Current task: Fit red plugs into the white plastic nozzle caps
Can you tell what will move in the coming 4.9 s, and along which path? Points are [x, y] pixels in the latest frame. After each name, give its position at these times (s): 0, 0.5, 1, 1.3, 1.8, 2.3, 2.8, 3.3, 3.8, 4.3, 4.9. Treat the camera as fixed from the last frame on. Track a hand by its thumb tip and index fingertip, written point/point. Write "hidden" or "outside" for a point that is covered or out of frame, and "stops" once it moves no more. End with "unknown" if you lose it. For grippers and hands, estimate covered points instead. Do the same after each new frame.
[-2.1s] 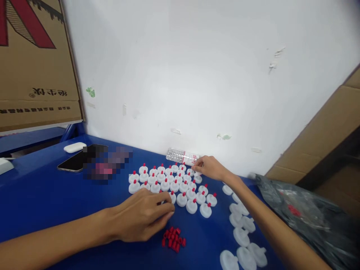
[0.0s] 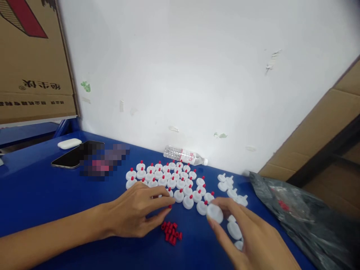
white plastic nozzle cap: [214, 214] [194, 216] [190, 226] [189, 234] [190, 233] [210, 180] [197, 180] [196, 181] [195, 183] stops
small red plug: [170, 206] [175, 209] [177, 222] [176, 232] [177, 232] [205, 177] [194, 175] [195, 176] [196, 178] [197, 179] hidden
left hand: [167, 207]/[177, 205] [173, 211]/[187, 204] [170, 215]/[187, 223] [168, 222]/[186, 236] [170, 224]/[187, 236] [166, 206]/[182, 201] [164, 214]/[181, 213] [162, 213]/[178, 216] [163, 214]/[175, 218] [161, 233]/[162, 225] [165, 225]/[163, 226]
right hand: [214, 221]/[212, 210] [193, 225]/[191, 204] [188, 237]/[185, 214] [186, 245]/[184, 221] [187, 242]/[182, 222] [207, 179]/[205, 178] [196, 176]/[195, 178] [197, 178]/[196, 181] [198, 178]/[196, 182] [224, 193]/[219, 188] [230, 228]/[233, 226]

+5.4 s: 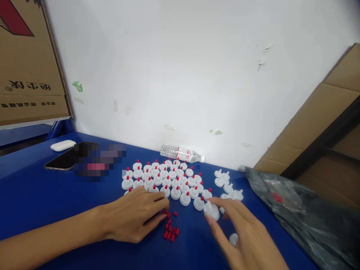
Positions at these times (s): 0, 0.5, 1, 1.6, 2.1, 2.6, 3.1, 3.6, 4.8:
white plastic nozzle cap: [211, 211] [186, 217] [184, 222] [180, 219] [205, 171] [196, 172] stops
white plastic nozzle cap: [219, 182] [219, 182] [219, 182] [219, 182] [219, 182] [219, 182] [216, 170] [180, 196] [172, 211]
small red plug: [166, 211] [171, 209] [170, 214] [169, 213] [205, 166] [198, 167] stops
left hand: [161, 215]/[163, 215] [168, 210]/[171, 212] [170, 216]/[172, 218] [166, 214]/[173, 216] [161, 217]/[156, 217] [162, 211]/[158, 217] [164, 201]/[169, 199] [164, 199]/[164, 201] [165, 204]/[163, 216]
right hand: [212, 215]/[209, 203] [185, 224]/[183, 204] [183, 234]/[181, 207] [184, 226]/[178, 207] [206, 167]/[205, 168] [218, 181]/[220, 180] [213, 173]/[214, 169] [177, 205]/[173, 190] [168, 221]/[164, 198]

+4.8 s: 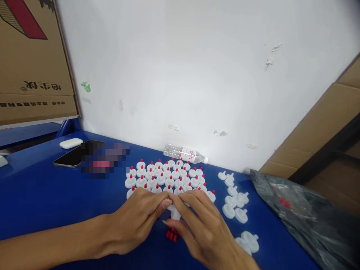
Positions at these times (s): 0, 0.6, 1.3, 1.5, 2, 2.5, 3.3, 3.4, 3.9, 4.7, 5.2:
white plastic nozzle cap: [175, 211] [190, 191] [224, 176] [223, 176] [218, 179] hidden hidden hidden hidden hidden hidden
white plastic nozzle cap: [222, 176] [222, 176] hidden hidden hidden [227, 181] [185, 204] [185, 206] [184, 213] [189, 198] [225, 181]
small red plug: hidden hidden hidden hidden hidden hidden [174, 202] [174, 204] [174, 214] [181, 197] [223, 175]
left hand: [168, 203]/[166, 216] [166, 199]/[159, 208] [163, 206]/[159, 211] [164, 203]/[165, 206] [163, 203]/[171, 202] [168, 202]/[169, 203] [169, 206]/[179, 202] [167, 207]/[180, 204] [162, 215]/[178, 217] [170, 203]/[181, 201] [173, 215]/[188, 215]
right hand: [171, 221]/[168, 198] [189, 194]/[183, 185] [227, 174]/[223, 175] [228, 175]/[224, 173] [222, 178]/[215, 176] [220, 179]/[218, 178] [184, 213]/[180, 198] [183, 216]/[180, 201] [177, 225]/[181, 211] [190, 204]/[185, 191] [224, 177]/[223, 177]

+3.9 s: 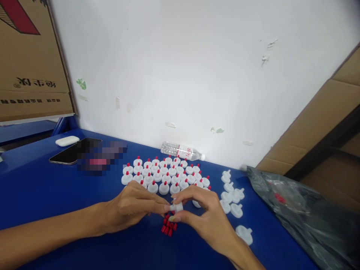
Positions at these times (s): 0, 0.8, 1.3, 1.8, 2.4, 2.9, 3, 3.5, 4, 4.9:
white plastic nozzle cap: [178, 207] [183, 193] [220, 177] [204, 173] [204, 173] hidden hidden hidden hidden hidden
white plastic nozzle cap: [226, 178] [226, 178] hidden hidden [225, 181] [208, 178] [200, 184] [181, 202] [180, 201] [194, 183]
small red plug: [168, 208] [175, 192] [219, 171] [206, 169] [206, 169] hidden hidden hidden hidden hidden
small red plug: hidden hidden hidden hidden [169, 208] [167, 197] [169, 193] [167, 196] [168, 197] [184, 182]
left hand: [156, 208]/[171, 210] [164, 198]/[175, 196] [168, 210]/[182, 210] [167, 212]/[175, 217] [168, 209]/[174, 209] [166, 199]/[172, 198] [165, 195]/[175, 193] [166, 197]/[170, 195] [167, 199]/[171, 196] [170, 199]/[174, 203]
right hand: [170, 218]/[174, 205] [184, 199]/[179, 186] [219, 173]/[219, 173] [225, 173]/[221, 173] [223, 175]/[222, 180] [207, 180]/[200, 172] [197, 189]/[192, 173] [178, 210]/[173, 192] [178, 208]/[173, 194] [195, 190]/[187, 183]

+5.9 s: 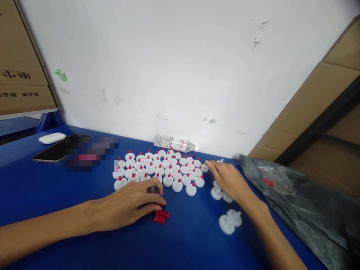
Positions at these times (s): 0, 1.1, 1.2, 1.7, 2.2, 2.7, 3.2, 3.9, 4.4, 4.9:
white plastic nozzle cap: [220, 161] [224, 154] [221, 154] [190, 162] [177, 170] [167, 185] [161, 188] [161, 187] [159, 191] [181, 175]
small red plug: hidden [159, 202] [159, 202] [159, 202] [158, 200] [156, 181] [157, 184] [156, 184] [154, 189] [175, 169]
left hand: [158, 206]/[166, 209] [160, 201]/[160, 203] [160, 200]/[160, 203] [157, 202]/[162, 205] [157, 202]/[160, 204] [159, 182]/[156, 184] [159, 183]/[156, 185] [160, 183]/[155, 185] [157, 189]/[153, 202] [158, 190]/[161, 195]
right hand: [209, 163]/[207, 168] [221, 155]/[221, 150] [220, 154]/[218, 151] [198, 167]/[193, 160] [185, 177]/[183, 163] [174, 191]/[167, 181] [169, 196]/[164, 188] [170, 196]/[165, 185] [168, 199]/[160, 200] [187, 181]/[180, 176]

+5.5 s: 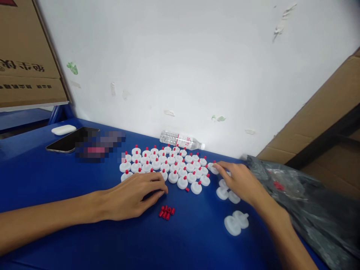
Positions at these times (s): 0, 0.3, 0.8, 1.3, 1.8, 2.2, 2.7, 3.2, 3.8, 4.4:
white plastic nozzle cap: [226, 175] [226, 175] [228, 175] [179, 180] [158, 177] [159, 180] [161, 182] [160, 185] [156, 194] [167, 187]
small red plug: [187, 190] [187, 190] [187, 190] [187, 190] [187, 190] [188, 189] [184, 178] [172, 186] [171, 194] hidden
left hand: [162, 192]/[168, 196] [161, 192]/[167, 197] [161, 193]/[167, 198] [165, 204]/[173, 170] [163, 183]/[171, 168] [166, 190]/[171, 174] [165, 192]/[172, 176] [165, 195]/[168, 177] [163, 208]/[171, 185] [167, 199]/[176, 174]
right hand: [218, 165]/[214, 168] [221, 164]/[218, 168] [230, 169]/[225, 167] [189, 177]/[185, 178] [194, 180]/[192, 182] [191, 189]/[189, 189] [190, 176]/[183, 173] [178, 188]/[172, 189] [179, 195]/[171, 203] [190, 189]/[179, 191]

